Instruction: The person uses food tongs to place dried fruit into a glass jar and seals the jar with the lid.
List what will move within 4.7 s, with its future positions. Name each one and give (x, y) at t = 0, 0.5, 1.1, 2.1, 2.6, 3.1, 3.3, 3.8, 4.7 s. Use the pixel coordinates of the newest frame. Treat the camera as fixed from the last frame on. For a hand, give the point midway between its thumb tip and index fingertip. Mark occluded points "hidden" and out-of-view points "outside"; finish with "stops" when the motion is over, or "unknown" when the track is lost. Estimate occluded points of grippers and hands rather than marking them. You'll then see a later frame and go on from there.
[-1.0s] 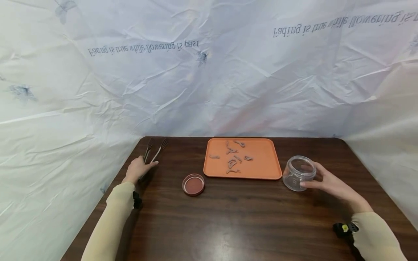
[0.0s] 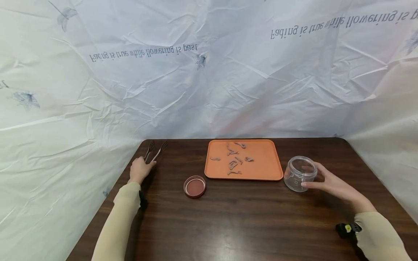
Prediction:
metal food tongs: (152, 154) (144, 141) (155, 130) (201, 142) (204, 154) (204, 159) stops
left hand: (149, 162) (140, 148) (151, 138) (195, 147) (195, 159) (197, 164) (197, 165) (197, 167) (198, 169)

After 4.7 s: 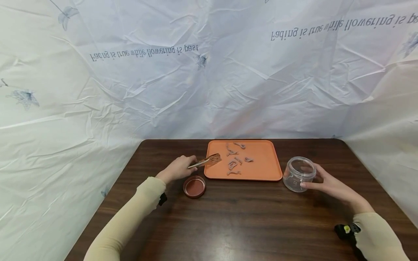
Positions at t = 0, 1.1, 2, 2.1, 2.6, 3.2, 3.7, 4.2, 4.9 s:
metal food tongs: (205, 162) (211, 142) (265, 134) (273, 137) (283, 158) (282, 162) (280, 156) (251, 130) (229, 138)
small dried fruit strip: (216, 159) (223, 136) (286, 125) (295, 128) (306, 154) (304, 161) hidden hidden hidden
left hand: (198, 169) (204, 151) (258, 146) (266, 148) (275, 168) (274, 170) (271, 165) (243, 141) (223, 146)

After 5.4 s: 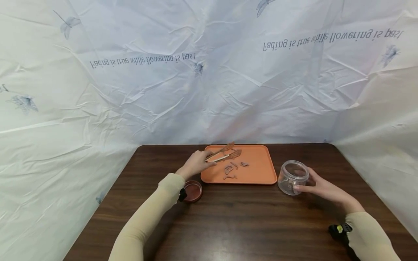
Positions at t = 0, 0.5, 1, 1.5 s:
forked dried fruit strip: (230, 157) (231, 156) (231, 155) (232, 147)

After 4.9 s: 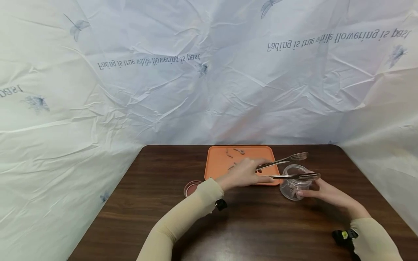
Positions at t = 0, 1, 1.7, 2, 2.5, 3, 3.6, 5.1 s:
metal food tongs: (287, 168) (242, 150) (239, 159) (239, 162) (238, 164) (239, 165) (239, 167) (235, 128)
dark dried fruit chunk: (249, 165) (249, 165) (249, 165) (249, 165) (249, 165) (249, 165) (250, 166) (247, 122)
left hand: (276, 172) (234, 155) (232, 163) (232, 166) (232, 168) (233, 169) (233, 174) (229, 134)

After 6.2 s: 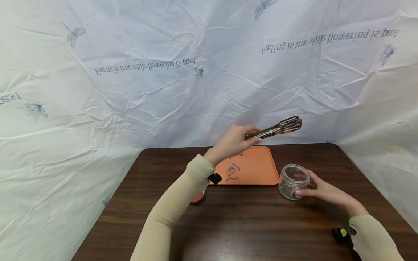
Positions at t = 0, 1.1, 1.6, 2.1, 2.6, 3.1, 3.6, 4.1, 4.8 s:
metal food tongs: (274, 130) (281, 161) (279, 166) (280, 168) (280, 168) (280, 167) (266, 160) (234, 157) (211, 162)
dark dried fruit chunk: (290, 125) (297, 159) (295, 166) (296, 168) (290, 189) stops
left hand: (264, 137) (273, 167) (272, 172) (273, 173) (273, 173) (272, 172) (258, 166) (228, 164) (204, 168)

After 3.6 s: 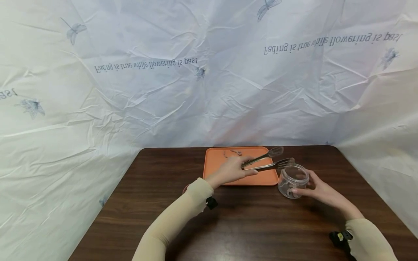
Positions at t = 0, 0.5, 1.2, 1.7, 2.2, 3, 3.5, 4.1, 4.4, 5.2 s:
metal food tongs: (266, 161) (234, 158) (211, 162) (216, 172) (216, 172) (217, 173) (218, 174) (218, 173) (218, 173) (212, 152)
curled dried fruit strip: (231, 172) (231, 172) (231, 172) (231, 172) (231, 172) (231, 172) (230, 170) (230, 170) (231, 170) (223, 147)
left hand: (259, 167) (228, 165) (204, 169) (208, 177) (210, 178) (211, 179) (212, 178) (212, 179) (212, 179) (206, 160)

